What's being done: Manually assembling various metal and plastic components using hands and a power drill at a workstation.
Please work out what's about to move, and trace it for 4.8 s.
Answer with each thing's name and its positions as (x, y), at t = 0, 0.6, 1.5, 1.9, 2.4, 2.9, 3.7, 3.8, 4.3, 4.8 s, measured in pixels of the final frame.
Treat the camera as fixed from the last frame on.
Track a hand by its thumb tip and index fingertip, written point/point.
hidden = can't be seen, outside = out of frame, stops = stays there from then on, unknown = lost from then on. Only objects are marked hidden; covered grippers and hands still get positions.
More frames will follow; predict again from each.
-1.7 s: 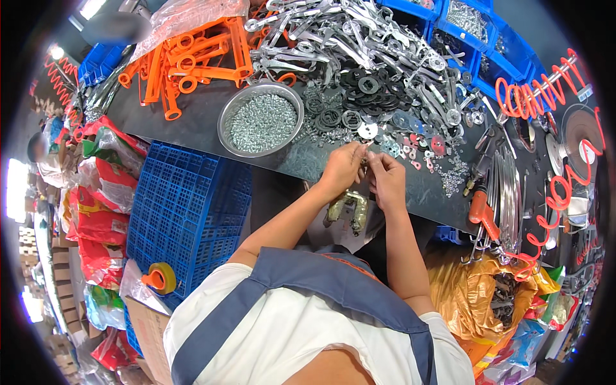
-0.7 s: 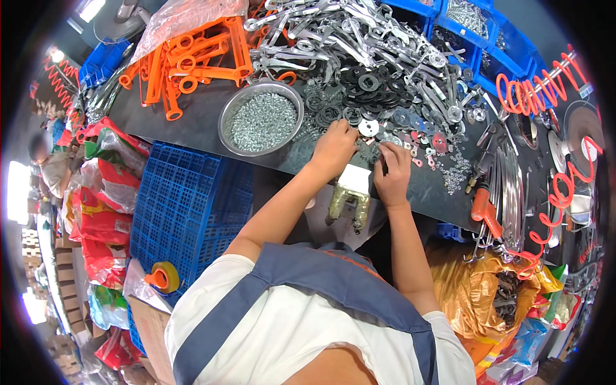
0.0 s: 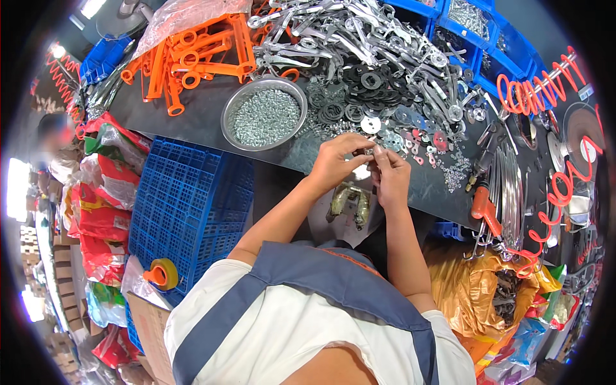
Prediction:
small metal fasteners: (371, 151) (364, 142) (369, 141) (372, 140) (369, 141) (366, 143) (370, 153) (364, 153) (373, 161) (371, 163)
left hand: (367, 158)/(371, 145) (364, 139)/(364, 139) (270, 114)/(268, 105) (365, 154)/(365, 140) (351, 137)/(352, 130) (361, 141)/(364, 138) (368, 150)/(370, 157) (361, 146)/(361, 157) (371, 165)/(365, 161) (373, 174)/(371, 166)
right hand: (377, 146)/(371, 161) (376, 157)/(375, 154) (370, 158)/(376, 152) (382, 153)/(386, 147) (385, 150)/(393, 137) (374, 138)/(369, 151) (374, 151)/(373, 157) (368, 156)/(368, 156) (384, 154)/(378, 160) (378, 160)/(377, 160)

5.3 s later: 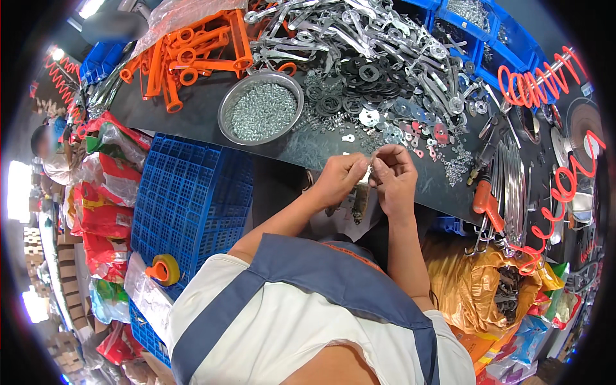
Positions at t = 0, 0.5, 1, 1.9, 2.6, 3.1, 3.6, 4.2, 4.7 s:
small metal fasteners: (371, 162) (374, 151) (367, 148) hidden hidden hidden hidden hidden hidden
left hand: (365, 161)/(359, 176) (371, 159)/(374, 156) (364, 150)/(363, 163) (310, 136)/(310, 118) (245, 241)/(244, 251) (255, 215)/(261, 221) (234, 192)/(243, 197) (243, 180)/(254, 180) (434, 211)/(445, 201)
right hand: (374, 160)/(378, 152) (381, 151)/(388, 141) (373, 149)/(383, 144) (387, 148)/(389, 144) (383, 175)/(385, 168) (391, 185)/(392, 181) (391, 166)/(394, 161) (446, 211)/(446, 207) (498, 212)/(501, 203)

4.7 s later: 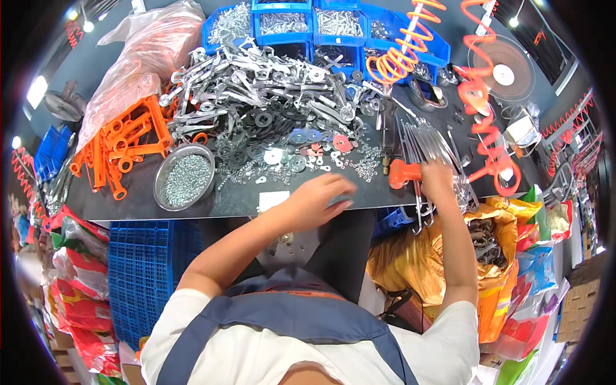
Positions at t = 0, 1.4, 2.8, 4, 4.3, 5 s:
orange pneumatic drill: (408, 173) (409, 167) (408, 159) stops
round metal socket: hidden hidden hidden (473, 168) (451, 174) (260, 223)
left hand: (348, 205)/(353, 192) (408, 179)/(411, 160) (343, 207)/(349, 192) (303, 221)/(305, 215) (330, 225)/(334, 210) (258, 228)/(269, 215)
right hand: (426, 179)/(425, 171) (448, 161)/(459, 159) (455, 159)/(464, 160) (469, 159)/(473, 166) (443, 176)/(446, 173) (265, 234)/(259, 214)

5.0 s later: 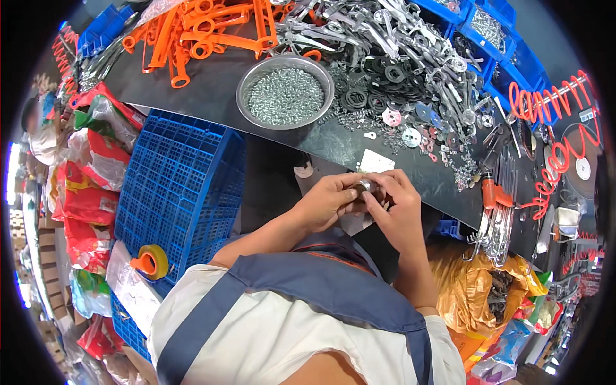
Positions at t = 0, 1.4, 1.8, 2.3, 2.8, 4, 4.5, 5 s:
round metal socket: (365, 186) (372, 226) stops
left hand: (360, 190)/(375, 181) (369, 215)/(376, 230) (367, 214)/(375, 227) stops
right hand: (366, 201)/(371, 178) (374, 233)/(371, 217) (373, 234)/(375, 218) stops

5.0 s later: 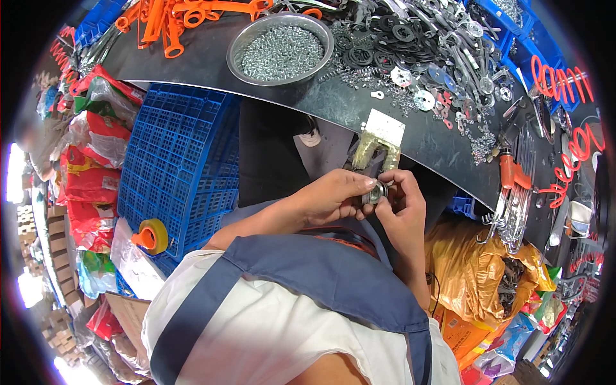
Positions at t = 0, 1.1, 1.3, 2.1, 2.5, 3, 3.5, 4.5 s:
round metal socket: (377, 192) (377, 193) (375, 194) (372, 197) (371, 198) (369, 198) (369, 198) (359, 176)
left hand: (371, 177)/(380, 195) (371, 177)/(380, 198) (371, 178)/(381, 197) (373, 179)/(383, 197) (371, 179)/(385, 193) (370, 180)/(383, 194) (369, 181)/(383, 195) (359, 156)/(368, 172)
right hand: (378, 200)/(382, 183) (377, 200)/(383, 188) (379, 199)/(384, 188) (376, 201)/(383, 189) (375, 202)/(379, 194) (372, 203)/(381, 194) (370, 203)/(381, 195) (530, 202)/(534, 197)

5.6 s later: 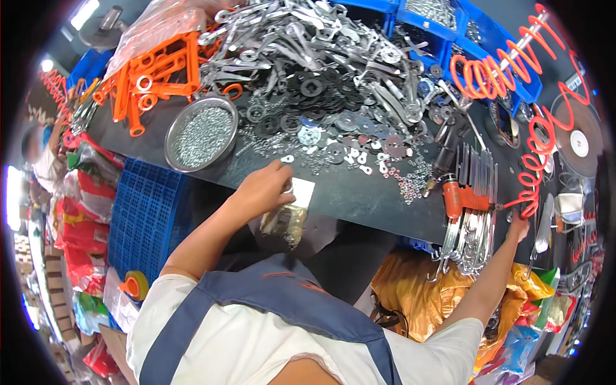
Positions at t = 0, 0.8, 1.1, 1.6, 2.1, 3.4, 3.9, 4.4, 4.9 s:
round metal socket: (512, 218) (284, 190) stops
orange plastic handles: (168, 76) (168, 76) (168, 76) (168, 76) (172, 82) (116, 103) stops
bunch of silver metal levers: hidden hidden hidden (215, 55) (215, 55) (199, 27) (332, 13) (269, 14) (248, 26)
left hand: (290, 197)/(286, 181) (244, 206)/(245, 188) (231, 209)/(236, 194) (189, 135)/(192, 128) (189, 104)/(197, 87) (191, 42)/(181, 23) (321, 16)/outside outside (200, 111)/(209, 99)
right hand: (514, 209)/(520, 216) (295, 200)/(292, 193) (293, 194)/(294, 182) (320, 184)/(329, 169) (347, 186)/(347, 181) (343, 187)/(342, 180) (343, 191)/(344, 186) (339, 185)/(338, 179) (305, 135)/(299, 124)

